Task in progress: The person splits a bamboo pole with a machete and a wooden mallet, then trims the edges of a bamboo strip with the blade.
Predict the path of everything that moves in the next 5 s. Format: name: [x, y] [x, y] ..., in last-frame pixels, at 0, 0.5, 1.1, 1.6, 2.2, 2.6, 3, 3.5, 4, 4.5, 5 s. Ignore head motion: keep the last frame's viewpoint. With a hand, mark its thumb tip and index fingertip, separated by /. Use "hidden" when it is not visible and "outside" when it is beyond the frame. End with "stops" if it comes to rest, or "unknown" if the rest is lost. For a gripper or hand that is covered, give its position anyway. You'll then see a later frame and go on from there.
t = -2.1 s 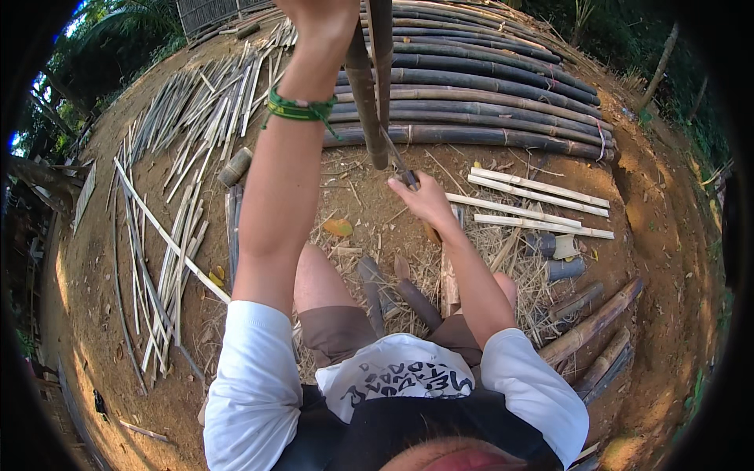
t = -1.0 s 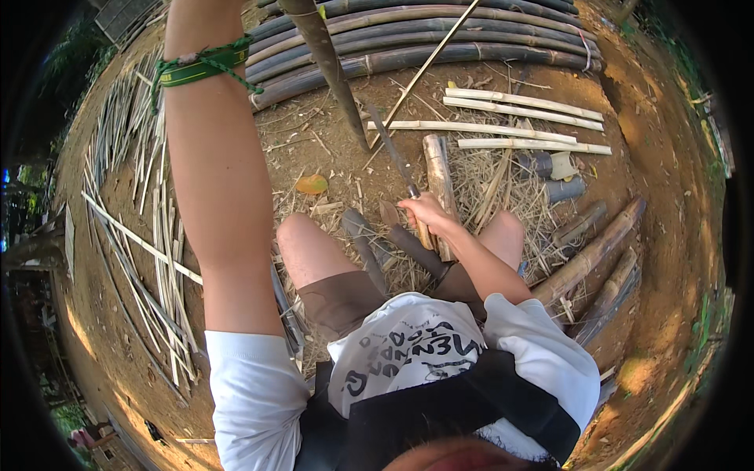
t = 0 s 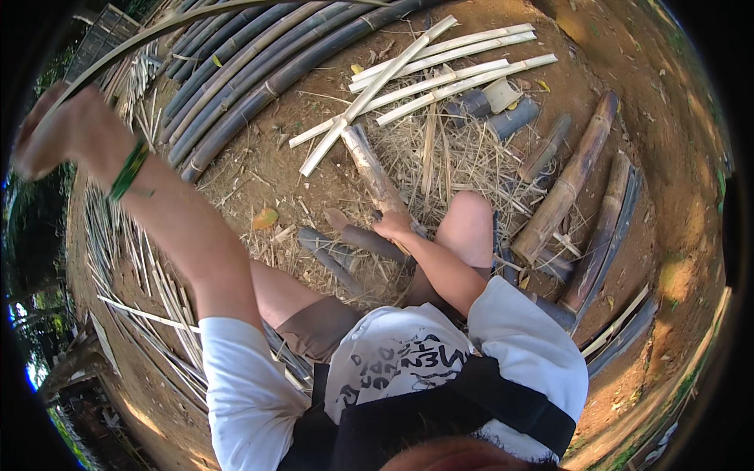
machete with wooden handle: [378, 218] [385, 218] [378, 218] [388, 215] [388, 205] [387, 194] [377, 193] [376, 195] [376, 197] stops
dark-skinned bamboo strip: [147, 35] [346, 111] stops
narrow dark bamboo slat: hidden hidden [328, 411] [328, 411] [328, 411] [331, 414] [267, 361] [252, 329] [260, 321] [247, 316] [249, 310]
right hand: [374, 225]/[386, 232] [378, 225]/[389, 232] [368, 229]/[377, 233] [376, 225]/[387, 227] [377, 218]/[388, 220] [382, 211]/[403, 207] [375, 214]/[395, 205] [375, 217]/[394, 210] [373, 219]/[393, 212] [369, 221]/[389, 213] [367, 220]/[386, 213]

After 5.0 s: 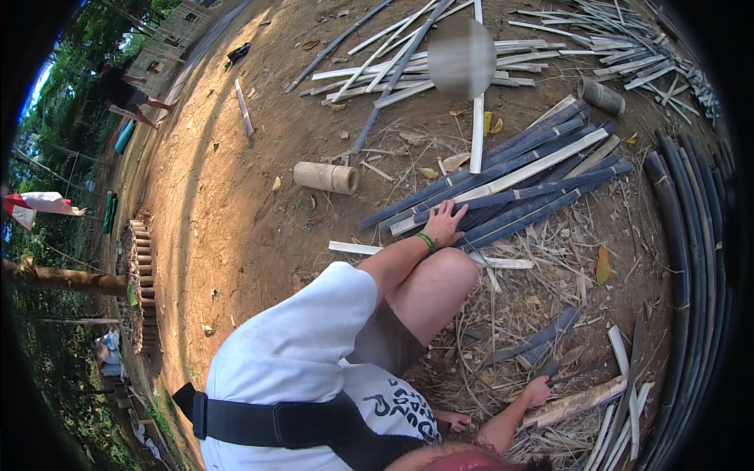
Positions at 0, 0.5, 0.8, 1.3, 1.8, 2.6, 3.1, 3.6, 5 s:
machete with wooden handle: [561, 379] [555, 383] [552, 386] [537, 369] [528, 342] [516, 350] [516, 350] [516, 350] [520, 370]
dark half-round bamboo pole: [545, 370] [545, 370] [545, 370] [545, 370] [545, 370] [545, 370] [471, 470] [530, 404] hidden
left hand: [462, 236]/[466, 203] [472, 249]/[465, 207] [473, 249]/[464, 208] [465, 239]/[457, 198] [439, 192]/[456, 171] [557, 313]/[584, 309] [539, 452]/[564, 463] unknown
right hand: [548, 375]/[542, 390] [545, 379]/[538, 393] [543, 381]/[537, 395] [502, 373]/[498, 384] [480, 350]/[483, 360] [471, 434]/[483, 439] outside [500, 436]/[512, 430] [494, 367]/[490, 370]

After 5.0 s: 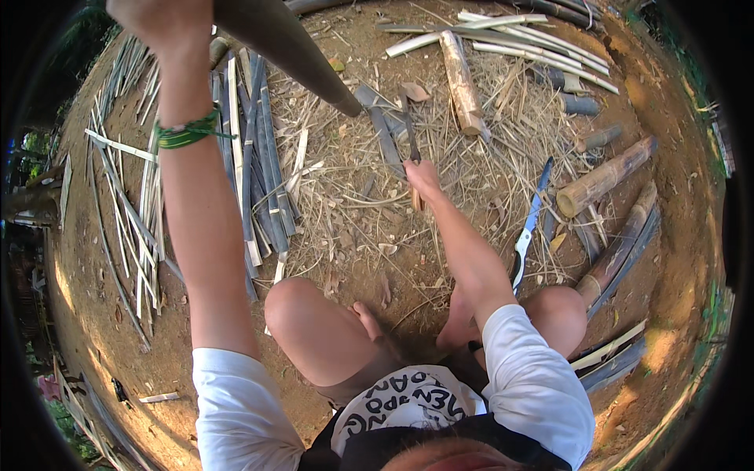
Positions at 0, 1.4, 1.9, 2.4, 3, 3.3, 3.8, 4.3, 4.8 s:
machete with wooden handle: [411, 139] [542, 263] [541, 307] [524, 309] [524, 339] [530, 325] [510, 317] [498, 349] [507, 343]
dark half-round bamboo pole: hidden [351, 101] [409, 265] [429, 295] [436, 299] [431, 307] [440, 295] [451, 306] [455, 295]
right hand: [406, 167]/[412, 172] [507, 438]/[507, 418] [505, 447]/[510, 428] [485, 440]/[487, 427] [492, 457]/[491, 436] [489, 454]/[490, 433] [489, 446]/[491, 429] [489, 457]/[498, 437] [494, 456]/[501, 436]

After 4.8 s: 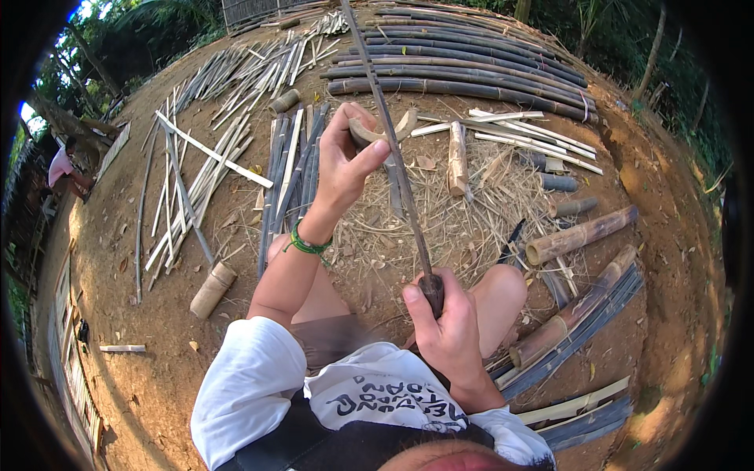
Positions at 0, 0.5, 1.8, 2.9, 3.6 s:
machete with wooden handle: [397, 159] [400, 159] [396, 179] [384, 180] [392, 173]
dark half-round bamboo pole: [378, 135] [376, 138] [373, 157] [359, 153] [361, 146]
left hand: [388, 143]/[368, 129] [390, 144]/[368, 130] [383, 163]/[363, 155] [337, 24]/outside [368, 149]/[352, 132]
right hand: [408, 286]/[419, 290] [410, 288]/[419, 295] [411, 298]/[421, 308] [399, 286]/[416, 284] [409, 286]/[420, 294]

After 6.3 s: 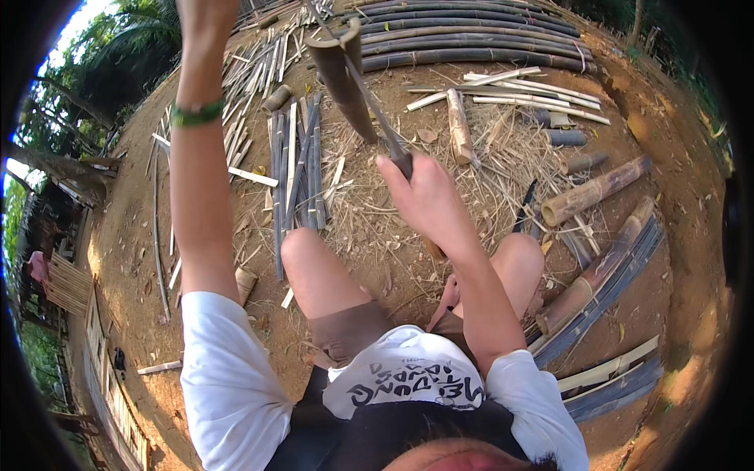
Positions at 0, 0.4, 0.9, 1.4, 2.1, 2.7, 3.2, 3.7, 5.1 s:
machete with wooden handle: [377, 112] [280, 64] [237, 38] [224, 35] outside [286, 0] [291, 4] [303, 10] [367, 65]
wooden log mallet: [459, 126] [459, 126] [459, 126] [469, 124] outside outside outside outside [466, 113]
dark half-round bamboo pole: [344, 82] [341, 80] [344, 68] [351, 73] [326, 12] [328, 10] [328, 22] [339, 25] [373, 24]
left hand: outside [302, 89]/[294, 104] [241, 58]/[235, 73] [224, 44]/[215, 49] [271, 28]/[258, 37] [268, 32]/[254, 38] [283, 32]/[271, 38] [294, 40]/[283, 48] [376, 69]/[362, 84]
right hand: [378, 160]/[400, 183] [311, 81]/[285, 117] [473, 197]/[489, 203] [461, 151]/[486, 144] [439, 4]/outside outside [402, 28]/[414, 3] unknown

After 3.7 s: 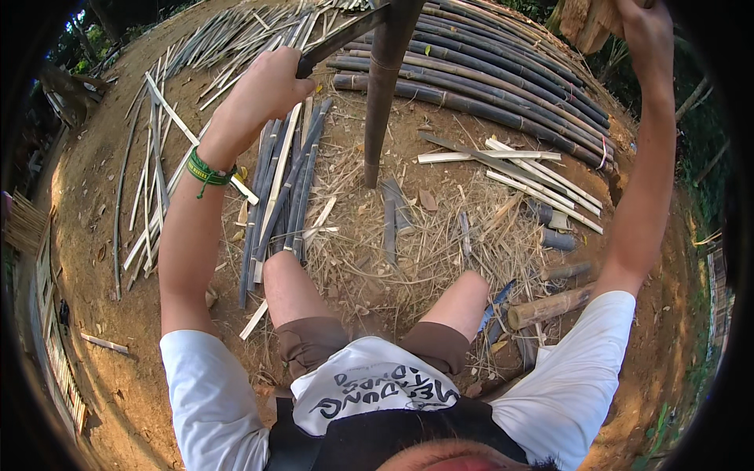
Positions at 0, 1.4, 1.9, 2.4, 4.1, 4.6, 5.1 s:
machete with wooden handle: [342, 38] [390, 127] [393, 153] [387, 168] [367, 205] [390, 267] [447, 216]
wooden log mallet: [595, 18] [472, 201] [429, 217] stops
dark half-round bamboo pole: [383, 82] [419, 74] [389, 69] [389, 99] hidden [277, 120] [289, 116]
pale split bamboo strip: hidden hidden [416, 50] [397, 75] [463, 167] stops
left hand: [312, 83]/[292, 89] [400, 138]/[375, 147] [390, 8]/outside outside unknown

